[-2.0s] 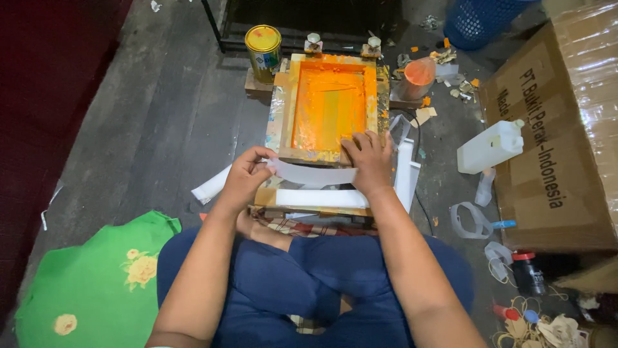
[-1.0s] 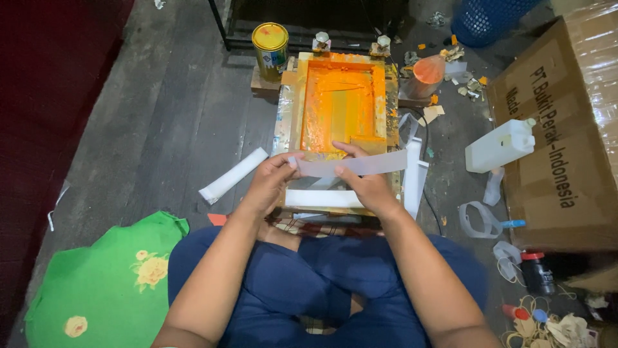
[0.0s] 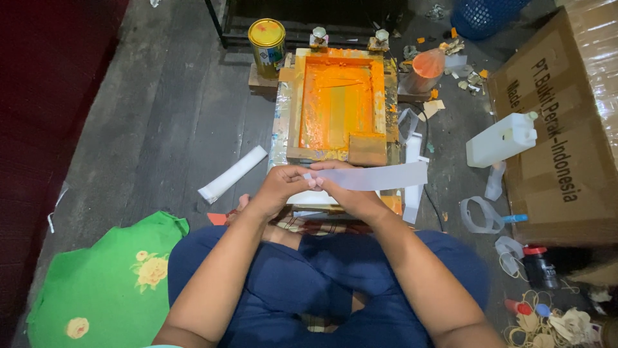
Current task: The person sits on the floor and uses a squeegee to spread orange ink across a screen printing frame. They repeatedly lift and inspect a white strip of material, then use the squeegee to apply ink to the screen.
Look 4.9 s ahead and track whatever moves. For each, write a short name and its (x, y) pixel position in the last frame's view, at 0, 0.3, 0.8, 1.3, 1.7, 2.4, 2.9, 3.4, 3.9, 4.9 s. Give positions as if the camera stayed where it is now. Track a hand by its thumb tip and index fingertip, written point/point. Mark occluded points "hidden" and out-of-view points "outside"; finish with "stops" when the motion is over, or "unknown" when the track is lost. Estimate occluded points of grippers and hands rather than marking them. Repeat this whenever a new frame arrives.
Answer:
translucent white strip: (367, 178) (369, 178) (362, 176) (342, 171) (330, 162) (325, 158) (325, 154) (307, 163) (291, 172) (327, 151)
left hand: (316, 184)/(317, 173) (314, 184)/(315, 175) (307, 179)/(310, 171) (294, 171)/(298, 165) (281, 165)/(284, 159) (279, 157)/(280, 150) (276, 153)/(277, 144) (303, 159)/(314, 165) (309, 170)/(326, 160) (277, 152)/(279, 144)
right hand: (319, 178)/(313, 167) (318, 179)/(314, 170) (329, 174)/(322, 165) (351, 165)/(343, 158) (364, 159)/(361, 147) (373, 155)/(367, 145) (373, 154)/(369, 144) (355, 164)/(350, 153) (341, 175)/(341, 166) (377, 148)/(379, 144)

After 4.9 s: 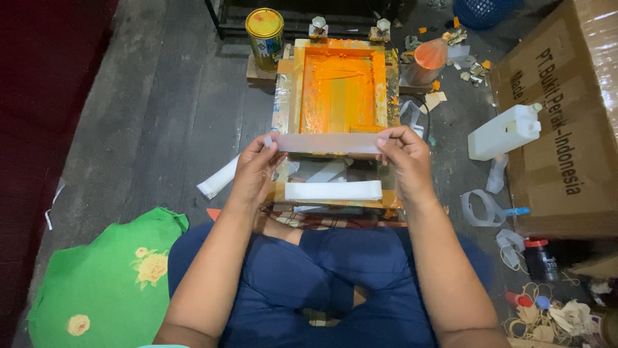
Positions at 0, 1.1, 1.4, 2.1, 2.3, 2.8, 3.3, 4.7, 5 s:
translucent white strip: (326, 143) (335, 142) (337, 141) (347, 146) (357, 156) (377, 174) (379, 166) (318, 139) (317, 143)
left hand: (275, 144)/(277, 136) (271, 152)/(279, 140) (283, 152)/(280, 140) (288, 155)/(286, 140) (296, 162)/(295, 146) (312, 176)/(313, 159) (316, 172)/(315, 156) (260, 135)/(251, 124) (282, 138)/(279, 122)
right hand: (377, 139)/(380, 135) (379, 138)/(392, 127) (381, 140)/(395, 121) (365, 148)/(361, 134) (349, 155)/(345, 139) (329, 168)/(323, 154) (334, 161)/(329, 150) (378, 146)/(369, 141) (374, 147)/(367, 142)

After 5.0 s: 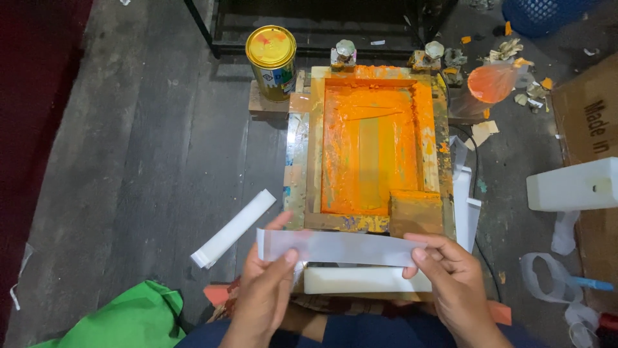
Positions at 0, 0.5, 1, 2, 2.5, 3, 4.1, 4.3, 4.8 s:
translucent white strip: (341, 248) (333, 251) (328, 252) (356, 245) (362, 259) (356, 266) (271, 279) (236, 260) (238, 239)
left hand: (295, 257)/(288, 215) (352, 274)/(359, 237) (358, 266)/(364, 246) (308, 270)/(305, 239) (298, 287)/(296, 257) (294, 298)/(290, 267) (215, 316)/(208, 296) (192, 303)/(184, 287) (202, 276)/(205, 263)
right hand: (420, 254)/(406, 238) (399, 266)/(393, 247) (395, 259)/(396, 241) (433, 259)/(432, 243) (437, 273)/(434, 257) (435, 281)/(433, 261) (343, 305)/(343, 291) (288, 285)/(286, 273) (262, 228)/(255, 215)

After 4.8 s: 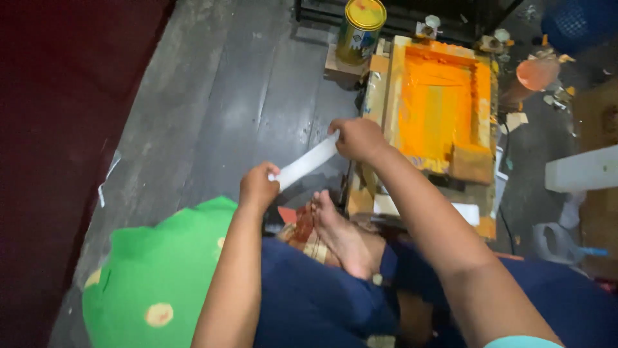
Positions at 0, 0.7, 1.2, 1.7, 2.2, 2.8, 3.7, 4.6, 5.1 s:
translucent white strip: (307, 161) (300, 175) (306, 171) (312, 167) (306, 175) stops
stack of white strips: (425, 210) (425, 210) (425, 210) (425, 210) (417, 221) (413, 210) (418, 212) (432, 214) (431, 214)
left hand: (273, 185)/(277, 176) (276, 195)/(275, 188) (283, 177)/(276, 168) (318, 175)/(308, 153) (379, 230)/(379, 197) (382, 217)/(380, 195) (379, 217)/(379, 196) (378, 208)/(382, 193) (373, 206)/(377, 194)
right hand: (342, 142)/(335, 134) (335, 152)/(329, 151) (336, 152)/(330, 143) (381, 179)/(373, 162) (450, 229)/(445, 208) (447, 223)/(438, 202) (445, 222)/(442, 201) (453, 225)/(452, 206) (452, 222)/(450, 204)

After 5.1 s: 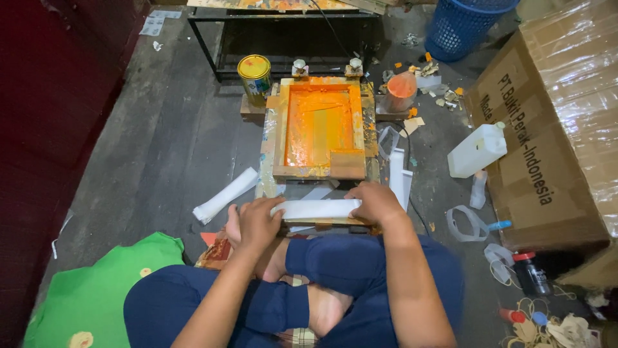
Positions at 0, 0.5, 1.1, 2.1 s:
translucent white strip: hidden (320, 200) (320, 173) (340, 189)
left hand: (280, 213)/(282, 202) (278, 207)/(282, 203) (268, 179)/(269, 171) (291, 191)/(282, 176)
right hand: (351, 214)/(349, 199) (355, 208)/(353, 197) (367, 169)/(367, 170) (310, 189)/(311, 202)

